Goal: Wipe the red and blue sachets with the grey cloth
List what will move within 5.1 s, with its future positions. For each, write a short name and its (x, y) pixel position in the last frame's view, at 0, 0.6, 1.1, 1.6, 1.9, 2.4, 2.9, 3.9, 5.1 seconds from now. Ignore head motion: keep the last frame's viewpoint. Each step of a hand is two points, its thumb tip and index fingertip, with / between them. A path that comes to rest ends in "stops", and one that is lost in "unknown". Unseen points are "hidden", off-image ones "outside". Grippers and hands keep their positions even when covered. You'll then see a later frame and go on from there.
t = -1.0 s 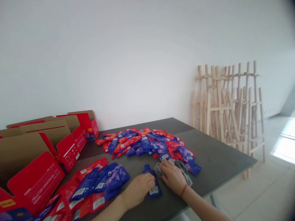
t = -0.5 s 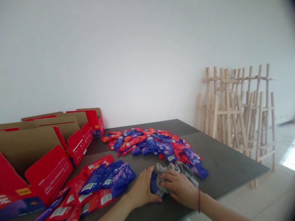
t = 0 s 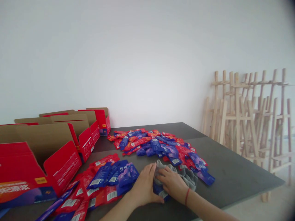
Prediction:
grey cloth: (176, 174) (179, 175) (177, 183) (181, 173) (184, 175) (183, 176) (183, 175) (183, 176) (178, 177)
blue sachet: (159, 187) (162, 192) (160, 189) (163, 191) (164, 190) (137, 178) (124, 179) (132, 172) (132, 172)
blue sachet: hidden hidden hidden hidden hidden hidden (151, 151) (152, 150) (161, 184)
left hand: (163, 206)/(157, 166) (167, 210)/(161, 170) (167, 213)/(160, 169) (163, 214)/(161, 175) (173, 209)/(166, 179) (134, 188)/(146, 174) (120, 180)/(123, 171) (158, 157)/(159, 148) (159, 168)/(158, 172)
right hand: (163, 185)/(156, 181) (168, 186)/(159, 182) (175, 209)/(163, 206) (169, 177)/(161, 172) (173, 178)/(165, 172) (172, 178)/(165, 172) (173, 179)/(164, 172) (173, 179)/(164, 172) (175, 188)/(163, 182)

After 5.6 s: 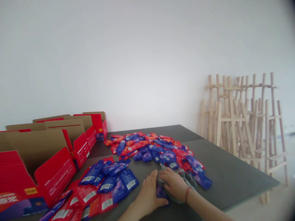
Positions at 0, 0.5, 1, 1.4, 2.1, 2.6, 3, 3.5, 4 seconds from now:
grey cloth: (180, 182) (179, 181) (180, 184) (181, 185) (182, 183) (187, 189) (180, 185) (179, 180) (176, 179)
blue sachet: (161, 187) (162, 191) (163, 193) (163, 190) (162, 189) (161, 180) (155, 178) (156, 186) (154, 178)
left hand: (164, 205)/(156, 172) (166, 215)/(158, 173) (168, 218)/(158, 173) (168, 211)/(159, 172) (168, 212)/(162, 174) (161, 186)/(164, 173) (153, 195)/(152, 173) (155, 187)/(154, 180) (155, 189)/(149, 173)
right hand: (166, 187)/(158, 183) (164, 186)/(154, 179) (172, 193)/(163, 190) (173, 196)/(163, 193) (170, 190)/(160, 187) (176, 190)/(168, 185) (166, 188)/(157, 178) (164, 183)/(156, 177) (160, 180)/(152, 175)

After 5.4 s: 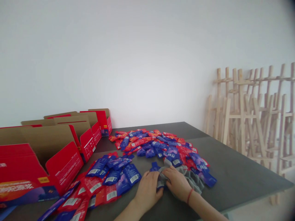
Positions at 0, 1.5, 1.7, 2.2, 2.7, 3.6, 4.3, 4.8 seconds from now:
grey cloth: (182, 176) (186, 179) (189, 179) (187, 182) (183, 178) (181, 183) (190, 181) (185, 178)
blue sachet: (157, 176) (131, 177) stops
blue sachet: (159, 153) (160, 159) (159, 181) (163, 185) (163, 187) (162, 194) (167, 190) (159, 173)
left hand: (159, 191)/(161, 176) (154, 164)/(156, 164) (151, 174)/(155, 176) (167, 200)/(159, 175) (169, 208)/(159, 169) (166, 214)/(160, 168) (177, 213)/(168, 177) (158, 177)/(160, 164)
right hand: (168, 182)/(161, 179) (178, 187)/(170, 185) (181, 174)/(174, 169) (181, 196)/(169, 191) (172, 190)/(162, 189) (168, 190)/(157, 187) (174, 177)/(168, 172) (170, 181)/(162, 174)

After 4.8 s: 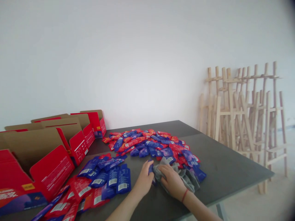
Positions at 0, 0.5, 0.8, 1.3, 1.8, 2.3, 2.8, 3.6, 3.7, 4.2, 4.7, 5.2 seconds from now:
blue sachet: (152, 172) (146, 178) (146, 181) (145, 181) (146, 178) (128, 176) (125, 176) stops
blue sachet: hidden hidden hidden (135, 153) (135, 153) (135, 153) (137, 152) (157, 180) (157, 180) (159, 182) (156, 180) (156, 178)
left hand: (151, 176)/(153, 163) (150, 194)/(146, 169) (152, 194)/(146, 168) (152, 196)/(147, 168) (156, 193)/(157, 174) (136, 182)/(134, 174) (144, 154)/(144, 152) (159, 191)/(155, 183) (159, 191)/(155, 182) (163, 200)/(155, 164) stops
right hand: (163, 179)/(155, 173) (159, 188)/(150, 187) (157, 178)/(148, 176) (154, 179)/(146, 176) (166, 180)/(158, 178) (166, 180)/(157, 174) (166, 180)/(157, 176) (166, 181)/(157, 179) (165, 179)/(156, 176) (165, 177)/(157, 175) (171, 187)/(161, 186) (171, 189)/(162, 188)

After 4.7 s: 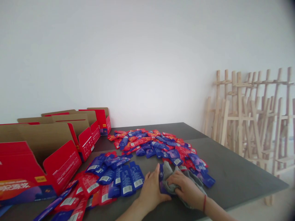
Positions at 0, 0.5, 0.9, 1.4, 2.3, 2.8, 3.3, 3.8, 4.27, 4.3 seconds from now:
grey cloth: (182, 183) (184, 183) (186, 186) (191, 183) (193, 184) (193, 184) (186, 183) (185, 184) (183, 181) (184, 181)
blue sachet: (164, 181) (163, 180) (162, 179) (160, 178) (140, 176) stops
blue sachet: hidden hidden hidden (173, 154) (172, 155) (167, 175) (161, 176) stops
left hand: (170, 202)/(160, 164) (169, 200)/(159, 165) (165, 199)/(159, 166) (169, 192)/(166, 173) (166, 157)/(169, 155) (156, 174)/(164, 173) (165, 188)/(159, 166) (166, 191)/(158, 162) (164, 191)/(160, 166) (165, 191)/(161, 167)
right hand: (178, 190)/(168, 188) (178, 192)/(168, 190) (180, 193)/(172, 193) (181, 186)/(174, 184) (182, 187)/(174, 185) (186, 180)/(179, 174) (172, 180)/(165, 178) (174, 186)/(166, 184) (166, 184)/(160, 181) (167, 182)/(162, 180)

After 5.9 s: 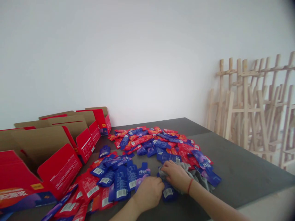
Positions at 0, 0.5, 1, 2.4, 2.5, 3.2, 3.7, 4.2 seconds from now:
grey cloth: (187, 175) (192, 181) (190, 180) (184, 176) (187, 178) (191, 174) (188, 174) (174, 174)
blue sachet: (166, 188) (168, 184) (167, 185) (159, 178) (158, 176) (137, 173) (140, 173) (140, 173)
left hand: (160, 190)/(161, 193) (166, 197)/(163, 184) (169, 196)/(165, 181) (172, 196)/(164, 197) (171, 198)/(163, 195) (140, 188)/(142, 176) (147, 165)/(142, 167) (150, 139)/(148, 138)
right hand: (168, 177)/(163, 174) (166, 187)/(161, 183) (166, 176)/(160, 174) (165, 179)/(157, 175) (163, 184)/(159, 184) (171, 174)/(166, 170) (165, 178)/(164, 172) (151, 142)/(151, 140)

